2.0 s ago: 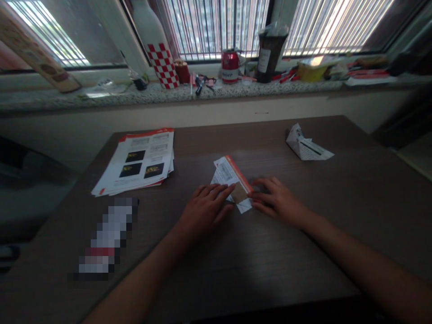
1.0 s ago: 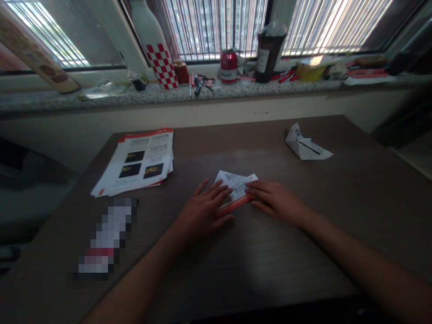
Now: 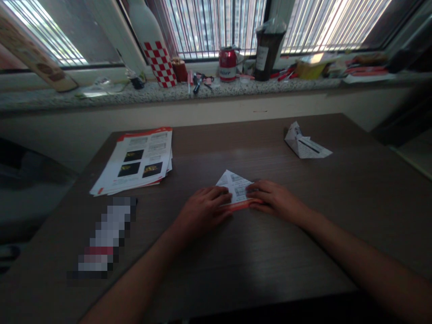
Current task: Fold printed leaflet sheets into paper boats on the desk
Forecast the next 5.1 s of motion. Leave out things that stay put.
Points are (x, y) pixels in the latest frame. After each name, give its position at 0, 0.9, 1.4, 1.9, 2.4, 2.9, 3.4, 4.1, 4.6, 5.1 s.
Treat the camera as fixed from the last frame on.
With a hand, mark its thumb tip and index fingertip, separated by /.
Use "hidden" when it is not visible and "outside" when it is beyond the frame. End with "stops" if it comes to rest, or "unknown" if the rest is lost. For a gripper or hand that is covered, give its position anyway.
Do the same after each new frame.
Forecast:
folded leaflet with red stripe: (235, 191) (235, 192) (235, 189) (234, 188) (235, 188) (239, 199) stops
left hand: (229, 212)/(233, 201) (231, 213)/(234, 203) (227, 204)/(229, 203) (225, 193)/(227, 192) (226, 196)/(232, 192) (238, 225)/(244, 206) (245, 225)/(246, 201) (246, 222)/(247, 198) (246, 217)/(245, 194) (244, 218)/(244, 194)
right hand: (252, 207)/(246, 199) (251, 208)/(245, 200) (252, 200)/(247, 201) (249, 190)/(248, 191) (247, 189)/(246, 187) (247, 182)/(245, 173) (250, 199)/(240, 186) (245, 188)/(235, 176) stops

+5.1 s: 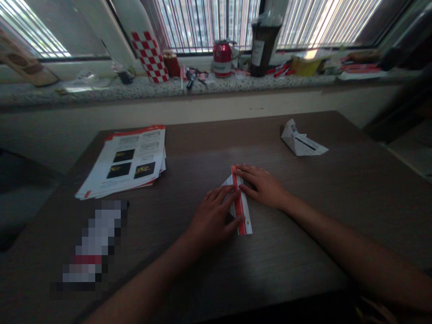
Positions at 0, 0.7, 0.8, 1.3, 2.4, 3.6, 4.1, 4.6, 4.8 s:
right hand: (241, 187)/(232, 172) (241, 187)/(232, 172) (241, 187)/(232, 172) (241, 187)/(232, 172) (241, 186)/(232, 173) (243, 185)/(235, 173) (244, 186)/(243, 186) (243, 171)/(242, 172) (241, 164)/(242, 166)

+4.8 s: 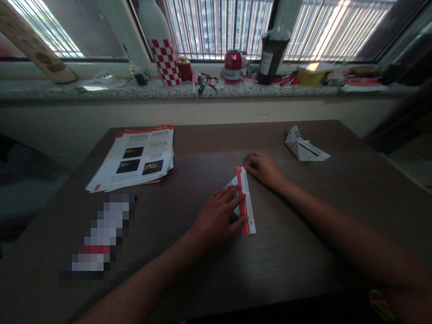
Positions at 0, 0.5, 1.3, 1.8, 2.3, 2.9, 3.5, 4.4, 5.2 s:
folded leaflet with red stripe: (240, 199) (241, 198) (240, 199) (240, 198) (240, 198) (241, 197) (240, 198) (237, 197) (233, 192)
right hand: (246, 166)/(246, 168) (247, 170)/(248, 170) (245, 175)/(247, 175) (249, 189)/(250, 189) (249, 192)/(251, 193) (251, 205)/(253, 205) (255, 226)/(256, 228) (258, 205)/(248, 188) (249, 196)/(242, 176)

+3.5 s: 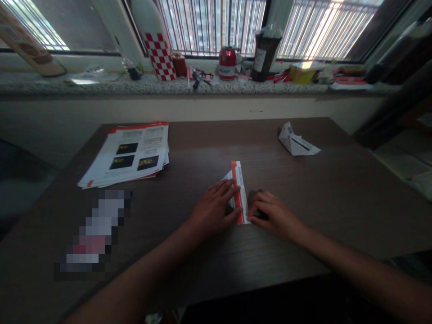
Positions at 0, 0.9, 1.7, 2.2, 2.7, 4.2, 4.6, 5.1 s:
folded leaflet with red stripe: (236, 192) (233, 191) (228, 186) (228, 186) (227, 187) (227, 179) stops
left hand: (240, 210)/(240, 190) (238, 208)/(239, 194) (236, 209)/(243, 189) (237, 213)/(241, 190) (235, 212)/(242, 190) (222, 191)/(225, 187) (221, 190)/(224, 187) (218, 185)/(221, 183)
right hand: (250, 219)/(251, 220) (252, 198)/(243, 181) (245, 189)/(237, 171) (245, 186)/(237, 169) (244, 186)/(237, 168) (245, 184)/(240, 182) (245, 184)/(240, 181) (239, 199)/(230, 187)

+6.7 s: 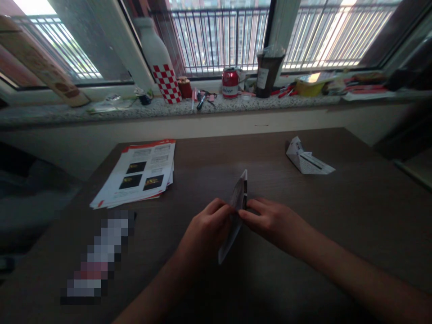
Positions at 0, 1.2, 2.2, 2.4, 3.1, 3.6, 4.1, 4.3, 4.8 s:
left hand: (228, 215)/(237, 216) (224, 220)/(228, 222) (215, 211)/(223, 209) (215, 211)/(223, 209) (216, 211)/(227, 205) (214, 204)/(222, 198) (212, 208)/(224, 203) (211, 210)/(223, 207) (212, 211)/(222, 207)
right hand: (246, 220)/(239, 218) (244, 222)/(236, 220) (253, 215)/(244, 211) (254, 212)/(245, 209) (254, 213)/(245, 209) (256, 204)/(253, 202) (257, 205)/(247, 202) (257, 209)/(247, 206) (257, 209)/(246, 205)

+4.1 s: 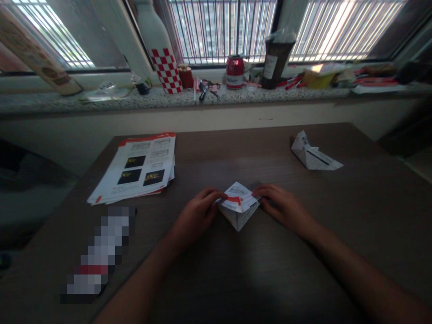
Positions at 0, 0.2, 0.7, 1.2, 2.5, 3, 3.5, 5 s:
left hand: (216, 204)/(228, 199) (215, 206)/(227, 203) (216, 207)/(226, 203) (213, 206)/(227, 203) (233, 216)/(239, 202) (234, 218)/(240, 200) (234, 217)/(243, 206) (229, 218)/(231, 220)
right hand: (262, 201)/(253, 198) (262, 205)/(252, 202) (262, 205)/(251, 201) (263, 208)/(249, 204) (256, 207)/(250, 205) (255, 206)/(248, 204) (249, 216)/(241, 210) (248, 226)/(237, 217)

